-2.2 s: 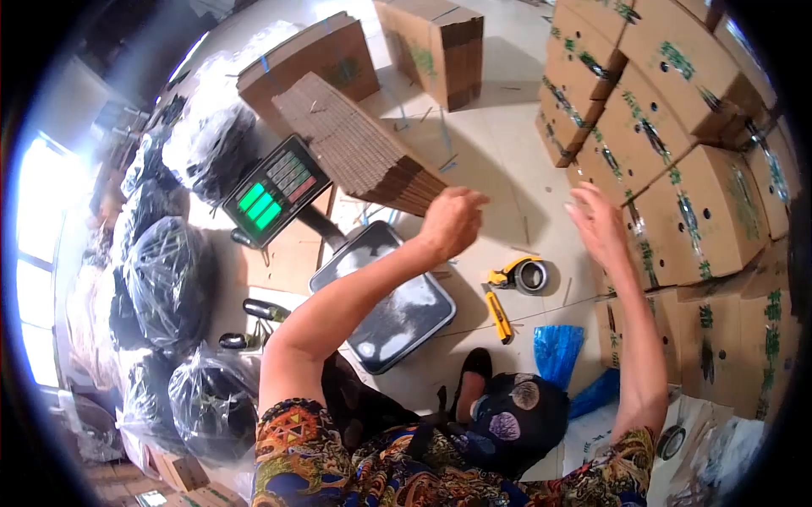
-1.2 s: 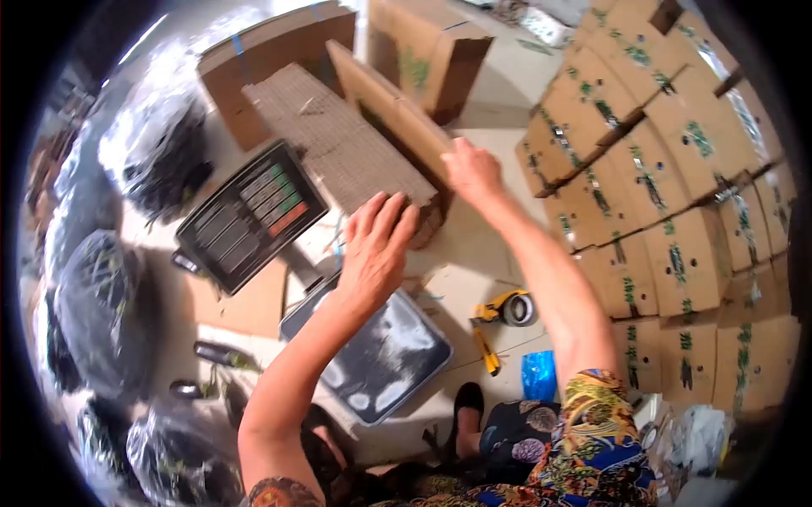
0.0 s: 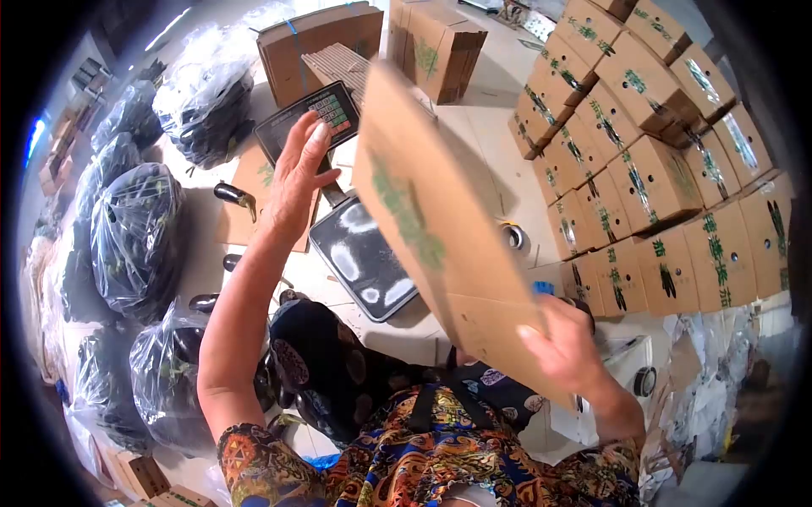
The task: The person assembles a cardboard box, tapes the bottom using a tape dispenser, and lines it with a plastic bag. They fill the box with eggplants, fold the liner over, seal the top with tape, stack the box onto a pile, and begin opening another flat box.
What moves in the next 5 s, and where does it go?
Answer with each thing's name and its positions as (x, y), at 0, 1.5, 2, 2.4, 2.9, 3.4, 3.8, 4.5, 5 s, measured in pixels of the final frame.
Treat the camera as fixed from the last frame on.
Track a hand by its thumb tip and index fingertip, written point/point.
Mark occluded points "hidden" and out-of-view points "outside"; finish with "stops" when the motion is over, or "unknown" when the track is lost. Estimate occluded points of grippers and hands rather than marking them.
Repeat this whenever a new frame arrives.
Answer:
brown cardboard box with green print: (444, 228) (362, 240) (361, 236) (372, 224) (357, 239) (370, 240) (375, 237) (373, 266) (373, 258)
yellow tape dispenser: (511, 236) (511, 236) (511, 236) (511, 236) (511, 236) (511, 236) (506, 236) (495, 237) (524, 238)
left hand: (317, 126)/(316, 114) (320, 263)/(311, 266) (314, 237)/(315, 245) (273, 205)/(263, 181) (270, 202)/(272, 193) (306, 194)/(308, 186) (308, 183)/(306, 185) (307, 182)/(307, 181) (313, 180)/(314, 178)
right hand: (525, 330)/(528, 315) (342, 167)/(348, 159) (361, 206)/(355, 188) (348, 233)/(333, 212) (385, 245)/(392, 195) (397, 222)/(410, 183) (457, 200)/(459, 181) (511, 237)/(502, 225) (527, 244)/(535, 235)

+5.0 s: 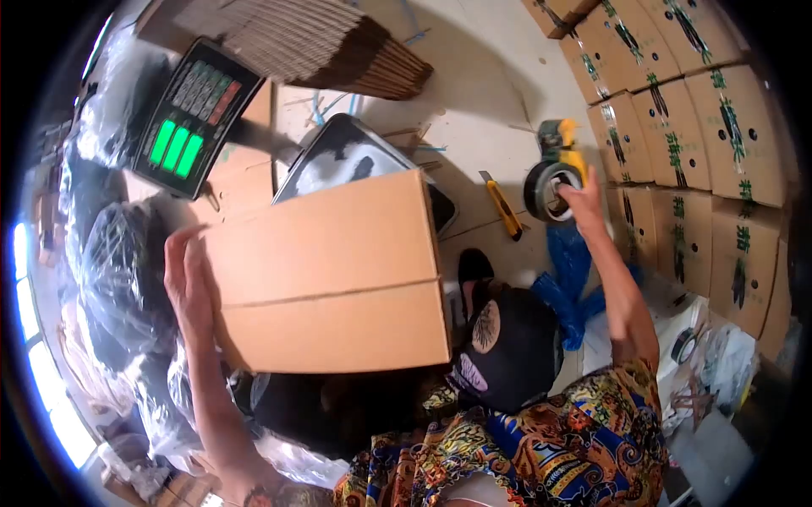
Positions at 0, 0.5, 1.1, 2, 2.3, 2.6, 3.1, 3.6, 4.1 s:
brown cardboard box with green print: (324, 279) (333, 251) (288, 298) (293, 295) (293, 295) (293, 295) (269, 310) (253, 356) (262, 343)
yellow tape dispenser: (556, 175) (421, 336) (219, 358) (209, 351) (218, 343) (223, 335) (229, 331) (205, 345) (468, 304)
left hand: (194, 241)/(197, 228) (200, 243)/(204, 233) (158, 306)/(159, 280) (161, 303)/(173, 291) (178, 294)/(190, 297) (244, 265)/(254, 263) (215, 254)/(236, 233) (193, 258)/(184, 223) (211, 249)/(194, 221)
right hand: (562, 184)/(573, 168) (521, 355)/(494, 226) (284, 349)/(237, 297) (271, 360)/(213, 321) (268, 351)/(222, 314) (266, 352)/(220, 309) (267, 346)/(219, 306) (255, 350)/(208, 317) (512, 328)/(506, 278)

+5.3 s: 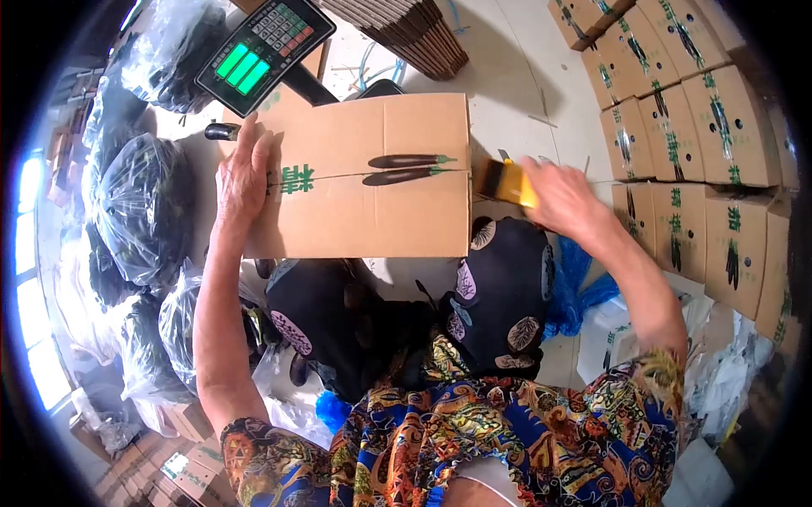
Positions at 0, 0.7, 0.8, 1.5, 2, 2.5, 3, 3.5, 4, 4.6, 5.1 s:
brown cardboard box with green print: (362, 177) (365, 177) (366, 177) (367, 177) (380, 175) (375, 171) (321, 156) (300, 240) (351, 186) (383, 196) (374, 200)
yellow tape dispenser: (507, 183) (491, 174) (486, 171) (527, 175) (538, 170) (541, 159) stops
left hand: (261, 140)/(260, 120) (266, 136)/(257, 111) (269, 145)/(260, 121) (263, 135)/(256, 117) (263, 130)/(254, 113) (257, 130)/(247, 113) (195, 194)/(210, 188) (222, 147)/(259, 135) (305, 163)/(301, 160) (302, 182)/(319, 180) (304, 217)/(324, 229)
right hand: (538, 206)/(531, 170) (522, 184)/(520, 172) (517, 181)/(518, 171) (518, 179)/(534, 156) (537, 158)/(557, 152) (444, 140)/(444, 130) (442, 138)/(428, 149) (429, 264)/(446, 247) (406, 265)/(416, 201) (484, 138)/(464, 152) (483, 172)/(494, 184)

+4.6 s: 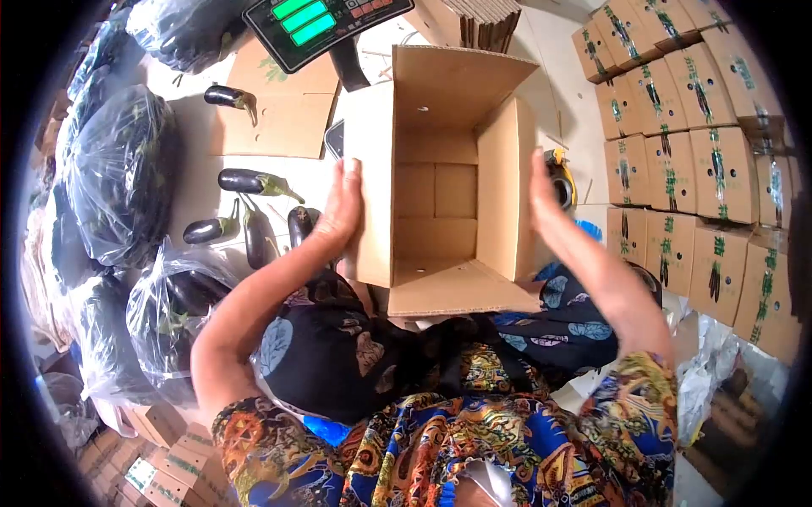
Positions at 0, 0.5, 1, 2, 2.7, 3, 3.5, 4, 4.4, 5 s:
brown cardboard box with green print: (441, 190) (449, 217) stops
blue plastic liner bag: (584, 233) (584, 233) (584, 233) (640, 157) (540, 124) (523, 126) (533, 167) (510, 173) (490, 156) (427, 298)
left hand: (351, 160)/(357, 162) (346, 200)/(360, 217) (258, 218)/(264, 189) (646, 218)/(648, 195) (654, 229)/(622, 175) (689, 172)/(671, 139) (629, 210)/(592, 76) (524, 204)/(533, 197) (279, 225)/(311, 211) (189, 344)/(196, 334)
right hand: (536, 151)/(506, 160) (534, 182)/(536, 194) (567, 308)/(579, 292) (781, 244)/(776, 209) (669, 208)/(653, 158) (563, 271)/(555, 242) (670, 218)/(654, 191) (596, 272)/(601, 243) (665, 258)/(657, 236) (569, 339)/(564, 277)

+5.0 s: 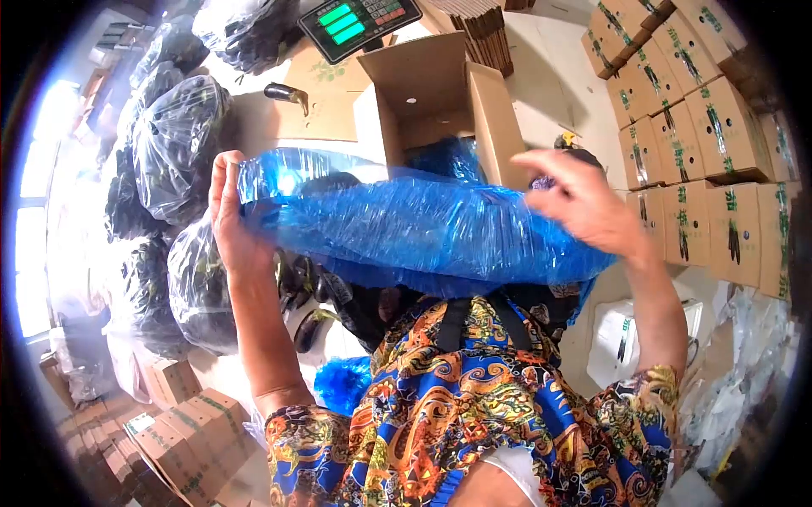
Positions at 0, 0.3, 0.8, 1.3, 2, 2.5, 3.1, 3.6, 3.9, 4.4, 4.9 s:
blue plastic liner bag: (425, 222) (414, 214) (443, 146) (441, 122) (442, 106) (431, 99) (417, 135) (416, 114) (438, 108) (437, 104) (445, 102)
left hand: (232, 162)/(240, 156) (215, 166)/(225, 159) (268, 81)/(268, 84) (319, 73)/(316, 76) (371, 78)/(372, 56) (387, 133)/(382, 119) (369, 171)/(366, 169) (361, 91)/(361, 89) (410, 160)/(385, 62) (383, 101)/(363, 60) (376, 85)/(372, 76)
right hand: (523, 201)/(519, 163) (529, 170)/(527, 182) (521, 39)/(522, 48) (476, 40)/(483, 44) (457, 91)/(460, 86) (501, 121)/(490, 96) (501, 151)/(496, 130) (509, 93)/(482, 65) (529, 86)/(506, 62) (519, 65)/(505, 54) (512, 56)/(510, 62)

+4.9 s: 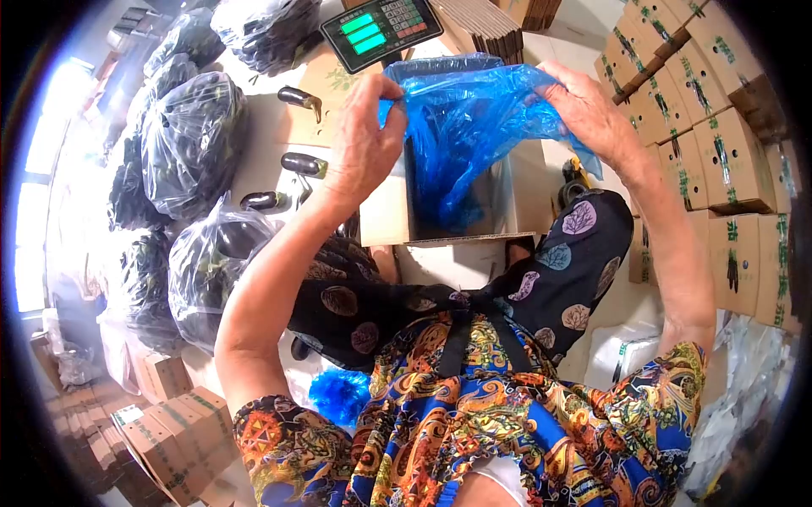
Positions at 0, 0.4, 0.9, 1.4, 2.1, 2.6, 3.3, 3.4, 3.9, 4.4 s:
blue plastic liner bag: (469, 127) (453, 169) (447, 171) (435, 174) (420, 161) (479, 167) (441, 153) stops
dark purple eggplant: hidden hidden hidden hidden (324, 259) (290, 196) hidden hidden hidden hidden
plump dark purple eggplant: (346, 211) (346, 211) (346, 211) (346, 211) (346, 211) (346, 211) (346, 211) (352, 206) (302, 117) (456, 144)
left hand: (400, 102)/(397, 93) (379, 270)/(388, 261) (398, 308)/(415, 286) (374, 196)/(372, 180) (328, 270)/(306, 258) (308, 206)/(271, 171) (356, 219)/(333, 207) (367, 223)/(340, 213) (279, 129)/(307, 113) (262, 211)/(271, 204)
right hand: (536, 85)/(532, 90) (554, 246)/(541, 238) (558, 283)/(561, 266) (506, 145)/(538, 129) (459, 170)/(474, 168) (487, 167)/(494, 163) (431, 141)/(427, 147) (436, 153)/(435, 154) (448, 75)/(449, 91) (442, 115)/(439, 130)

